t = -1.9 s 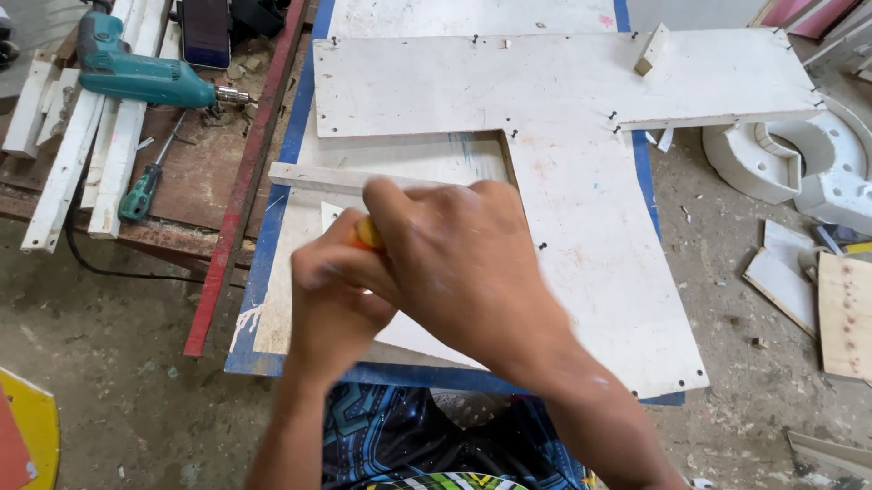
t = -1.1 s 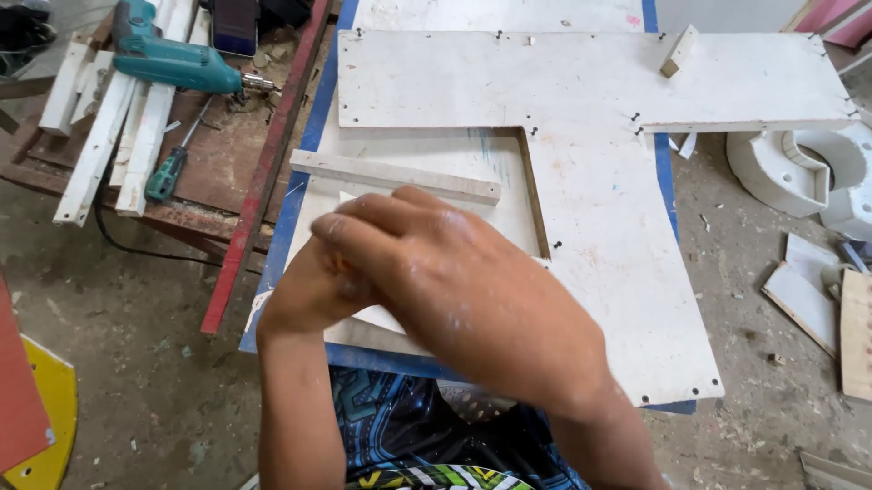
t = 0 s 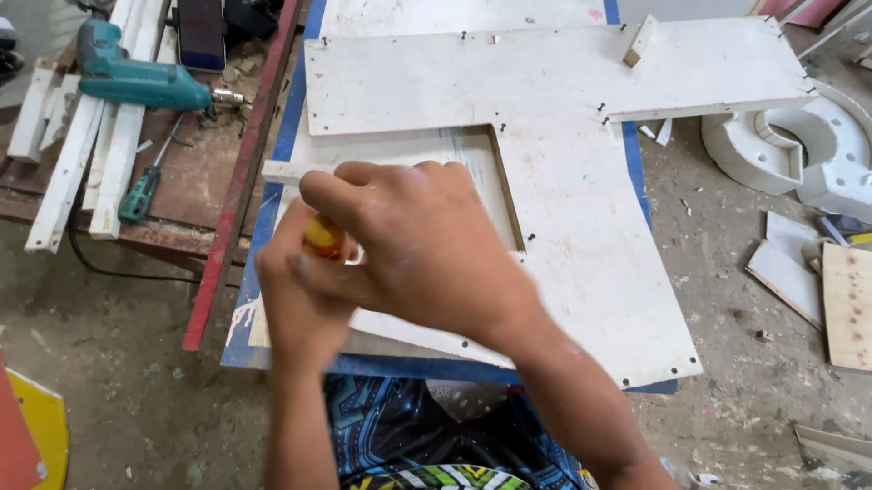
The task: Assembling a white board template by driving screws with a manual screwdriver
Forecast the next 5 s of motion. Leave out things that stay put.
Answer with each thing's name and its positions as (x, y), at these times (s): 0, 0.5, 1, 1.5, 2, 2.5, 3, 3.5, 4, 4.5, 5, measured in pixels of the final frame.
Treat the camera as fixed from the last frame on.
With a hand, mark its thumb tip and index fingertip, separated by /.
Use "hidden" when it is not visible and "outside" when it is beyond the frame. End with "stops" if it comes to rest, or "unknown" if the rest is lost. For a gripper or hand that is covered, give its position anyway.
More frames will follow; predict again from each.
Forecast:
orange and yellow screwdriver: (324, 238) (330, 217) (325, 249) (256, 260) (241, 240) (236, 246) (243, 253) (236, 262) (245, 272) (255, 257) (256, 245)
left hand: (364, 244)/(342, 245) (351, 249)/(343, 231) (365, 257)/(335, 258) (326, 251)/(307, 259) (279, 227)/(265, 247) (282, 222)/(262, 251) (285, 228)/(265, 259) (282, 239)/(264, 261) (296, 253)/(276, 274) (255, 275)/(241, 232) (267, 217)/(192, 191)
right hand: (297, 260)/(345, 233) (269, 237)/(370, 218) (260, 206)/(320, 183) (327, 246)/(300, 201) (407, 302)/(401, 307) stops

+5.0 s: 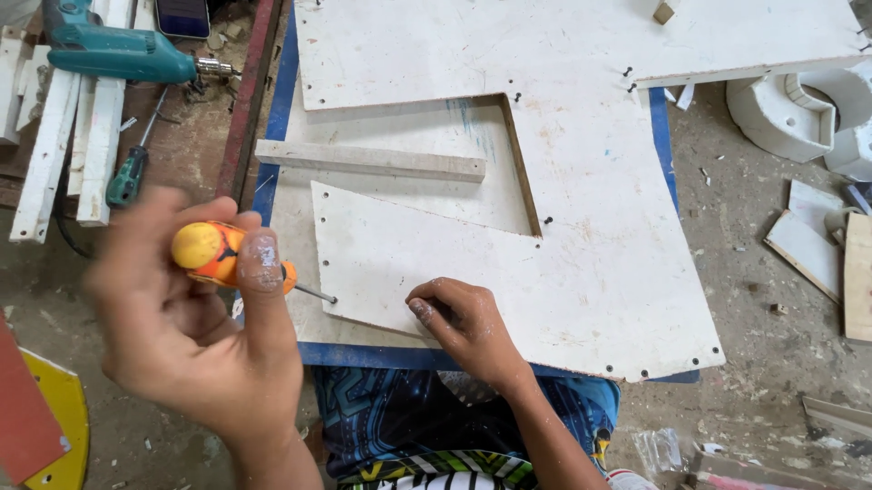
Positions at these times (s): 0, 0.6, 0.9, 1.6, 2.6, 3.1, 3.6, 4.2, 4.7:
orange and yellow screwdriver: (238, 263) (232, 259) (253, 275) (207, 282) (257, 281) (287, 266) (269, 266) (264, 277) (289, 271)
black screw: (334, 299) (335, 303) (336, 303) (343, 310) (347, 304) (355, 304) (357, 311) stops
left hand: (249, 229)/(156, 202) (270, 252)/(231, 240) (244, 280)/(242, 265) (117, 234)/(213, 264) (146, 286)/(246, 278) (301, 237)/(277, 220) (267, 264)/(264, 243) (290, 247)/(250, 239) (239, 264)/(305, 253)

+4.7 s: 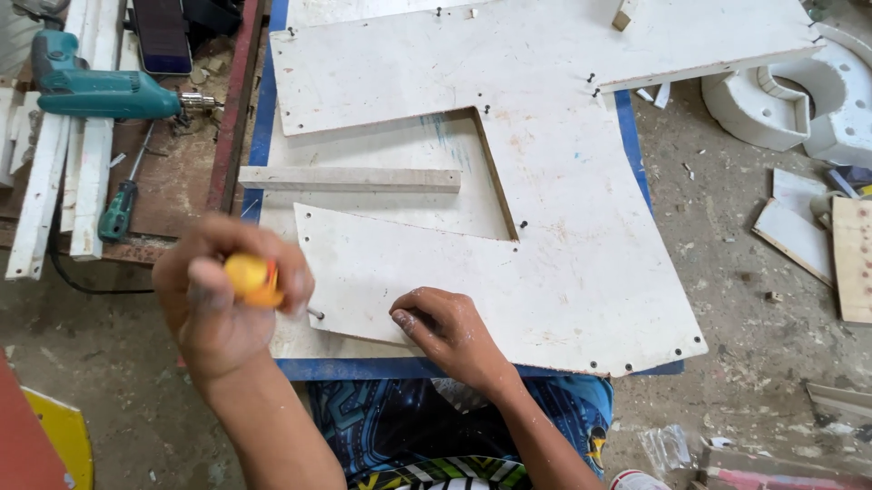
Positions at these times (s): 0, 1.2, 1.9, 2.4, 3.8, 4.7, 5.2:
orange and yellow screwdriver: (259, 282) (266, 299) (202, 287) (276, 261) (201, 301) (201, 281) (205, 299)
left hand: (209, 277)/(275, 266) (277, 334)/(305, 313) (221, 231)/(210, 248) (323, 260)/(303, 291) (234, 318)/(234, 326) (142, 252)/(144, 246) (126, 242)/(184, 280)

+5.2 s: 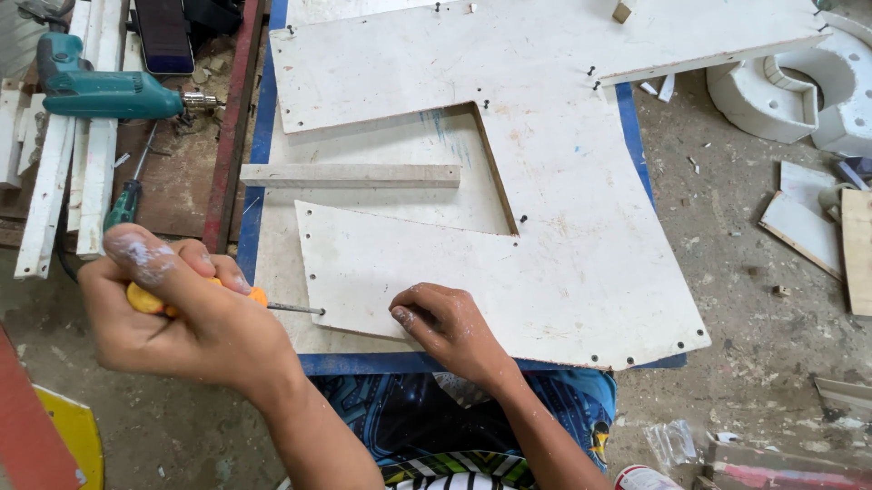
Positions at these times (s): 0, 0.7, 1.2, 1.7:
orange and yellow screwdriver: (204, 295) (221, 285) (233, 289) (222, 309)
left hand: (126, 240)/(184, 278) (166, 234)/(203, 273) (208, 248)/(226, 275) (175, 332)/(178, 342)

